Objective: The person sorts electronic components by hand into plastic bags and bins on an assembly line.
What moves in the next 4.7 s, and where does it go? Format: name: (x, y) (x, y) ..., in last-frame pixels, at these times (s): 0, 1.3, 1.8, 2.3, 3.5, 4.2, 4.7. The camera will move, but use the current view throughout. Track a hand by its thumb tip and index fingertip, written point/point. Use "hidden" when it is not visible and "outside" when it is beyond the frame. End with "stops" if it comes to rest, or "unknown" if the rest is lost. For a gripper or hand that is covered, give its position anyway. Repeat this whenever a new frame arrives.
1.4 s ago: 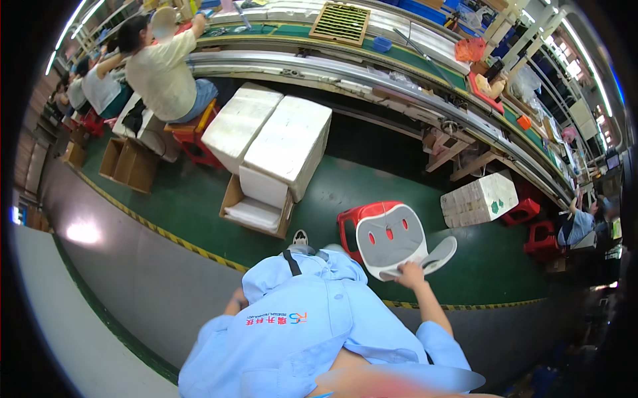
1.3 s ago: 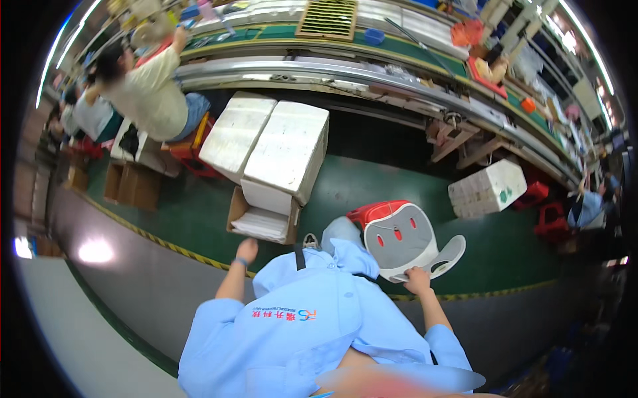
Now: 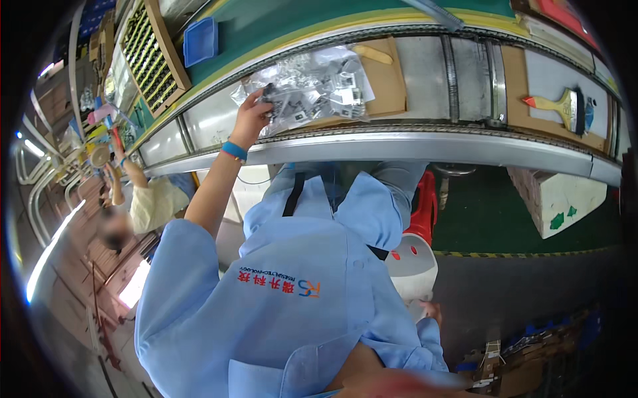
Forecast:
small clear bag for black components: (276, 99) (258, 59) (259, 67) (243, 85) (287, 69) (289, 85) (277, 95)
left hand: (267, 105)/(266, 90) (259, 69)/(252, 50) (261, 80)/(249, 58) (231, 87)/(233, 66) (260, 73)/(271, 59) (269, 87)/(279, 87) (268, 99)/(275, 102)
right hand: (437, 308)/(444, 303) (428, 237)/(432, 223) (443, 219)/(440, 219) (415, 174)/(406, 162) (297, 68)/(297, 58) (297, 82)/(299, 76) (290, 76)/(293, 63)

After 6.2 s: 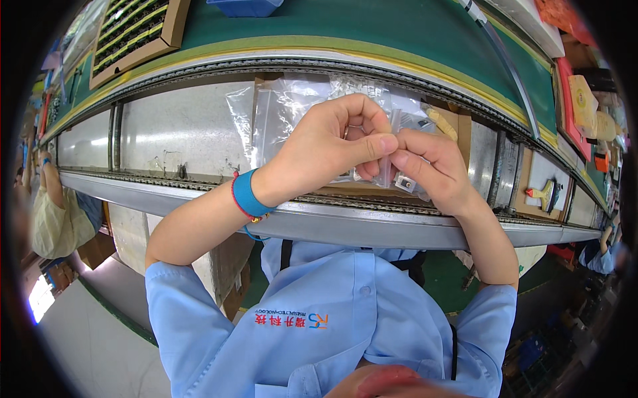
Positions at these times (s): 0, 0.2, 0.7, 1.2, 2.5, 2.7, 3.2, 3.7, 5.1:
small clear bag for black components: (391, 154) (390, 162) (388, 155) (388, 159) (394, 159) (397, 164) (392, 156) (388, 162) (386, 142)
left hand: (393, 146)/(385, 141) (391, 148)/(394, 133) (392, 150)/(401, 114) (395, 151)/(404, 115) (391, 149)/(389, 148) (395, 145)/(392, 147) (392, 145)/(385, 144) (389, 154)/(381, 151) (385, 133)/(374, 130)
right hand: (395, 156)/(388, 163) (400, 154)/(387, 164) (397, 154)/(383, 166) (397, 156)/(385, 171) (380, 160)/(396, 147) (389, 150)/(398, 144) (408, 131)/(404, 141) (391, 141)/(392, 152) (405, 131)/(410, 134)

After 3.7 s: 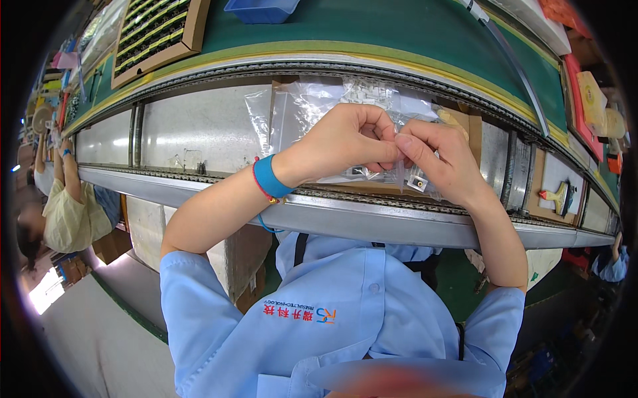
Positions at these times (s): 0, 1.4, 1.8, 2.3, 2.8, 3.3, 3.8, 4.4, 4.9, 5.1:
small clear bag for black components: (399, 159) (397, 140) (389, 136) (387, 50) (467, 110) (487, 75) outside (365, 3) outside outside
small blue plastic bin: (262, 9) (262, 9) (262, 9) (262, 9) outside outside outside outside outside outside
left hand: (399, 151)/(391, 149) (395, 132)/(384, 129) (370, 133)/(371, 132) (371, 65)/(356, 46) outside (349, 19)/outside (339, 9)/outside (339, 6)/outside stops
right hand: (401, 139)/(403, 150) (415, 129)/(420, 133) (407, 145)/(405, 153) (439, 94)/(395, 81) (458, 90)/(425, 96) (497, 59)/(469, 61) outside (370, 11)/outside outside outside

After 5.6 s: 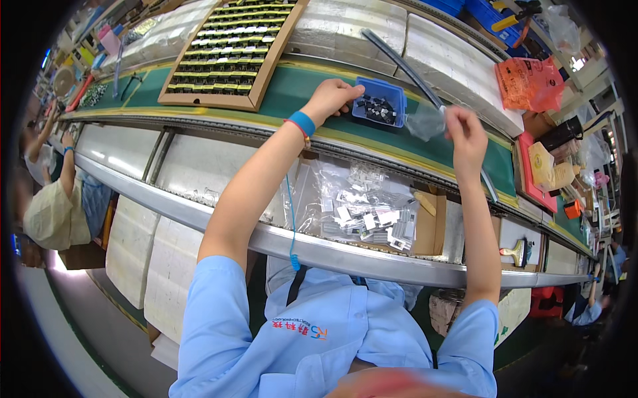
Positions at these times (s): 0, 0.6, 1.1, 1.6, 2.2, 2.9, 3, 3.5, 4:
small clear bag for black components: (427, 122) (434, 158) (447, 159) (434, 168) (253, 207) hidden hidden hidden hidden
small blue plastic bin: (379, 102) (380, 82) (353, 68) (319, 81) stops
long grey plastic strip: (424, 88) (424, 88) (424, 88) (424, 88) (424, 88) (424, 88) (427, 90) (441, 102) (435, 67)
left hand: (362, 86)/(353, 95) (357, 94)/(351, 88) (339, 79)/(327, 77) (319, 71)/(303, 53) (257, 214)/(263, 209) (192, 339)/(191, 342) (183, 337)/(182, 337) (118, 207)/(110, 192) (339, 162)/(351, 151)
right hand: (452, 116)/(449, 115) (455, 176)/(455, 177) (476, 170)/(471, 168) (459, 168)/(459, 160) (427, 182)/(423, 180) (434, 183)/(433, 183) (442, 183)/(442, 180) (464, 152)/(479, 140) (479, 129)/(485, 121)

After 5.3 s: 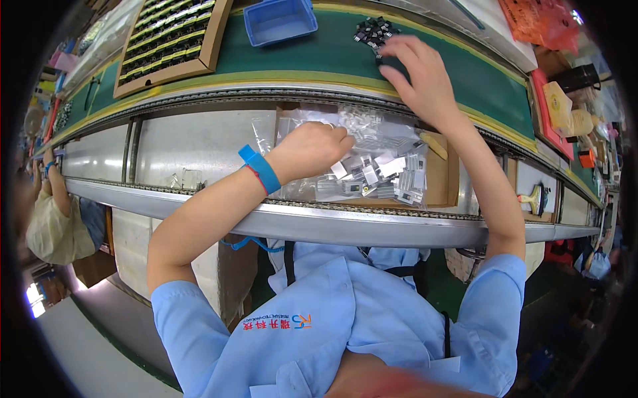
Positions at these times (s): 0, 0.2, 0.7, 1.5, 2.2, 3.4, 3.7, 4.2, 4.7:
clear zip bag for white components: (359, 125) (368, 116) (402, 105) (396, 132) (404, 165) (412, 102) (423, 95) (449, 56) (491, 59)
left hand: (342, 160)/(349, 142) (358, 114)/(354, 110) (369, 55)/(375, 48) (396, 119)/(402, 124) (410, 173)/(397, 169) (374, 82)/(381, 93) (383, 71)/(388, 87) (321, 25)/(321, 24) (321, 36)/(317, 12)
right hand: (386, 71)/(386, 48) (406, 140)/(410, 95) (423, 153)/(398, 131) (433, 128)/(437, 104) (412, 153)/(414, 158) (436, 90)/(387, 95) (450, 99)/(406, 98) (478, 83)/(452, 62) (516, 81)/(493, 60)

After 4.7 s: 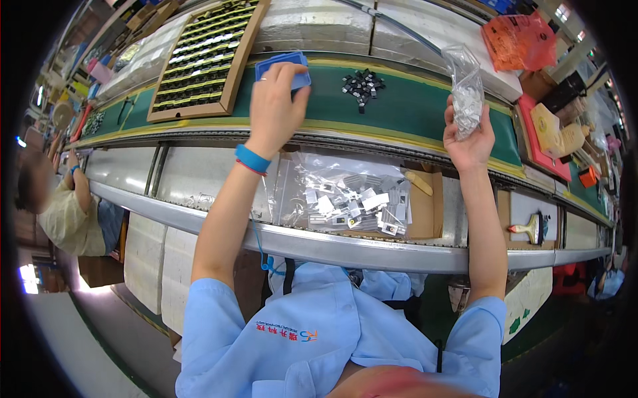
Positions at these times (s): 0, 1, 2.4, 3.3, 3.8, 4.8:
small blue plastic bin: (283, 72) (309, 84) (284, 82) (278, 80) stops
clear zip bag for white components: (465, 92) (318, 65) (320, 64) (332, 165) (328, 152) (364, 173)
left hand: (309, 90)/(305, 71) (293, 104)/(291, 103) (269, 103)/(266, 102) (327, 167)/(326, 164) (334, 152)/(324, 156) (335, 173)/(333, 165)
right hand: (486, 107)/(463, 92) (321, 41)/(320, 28) (353, 28)/(350, 25) unknown

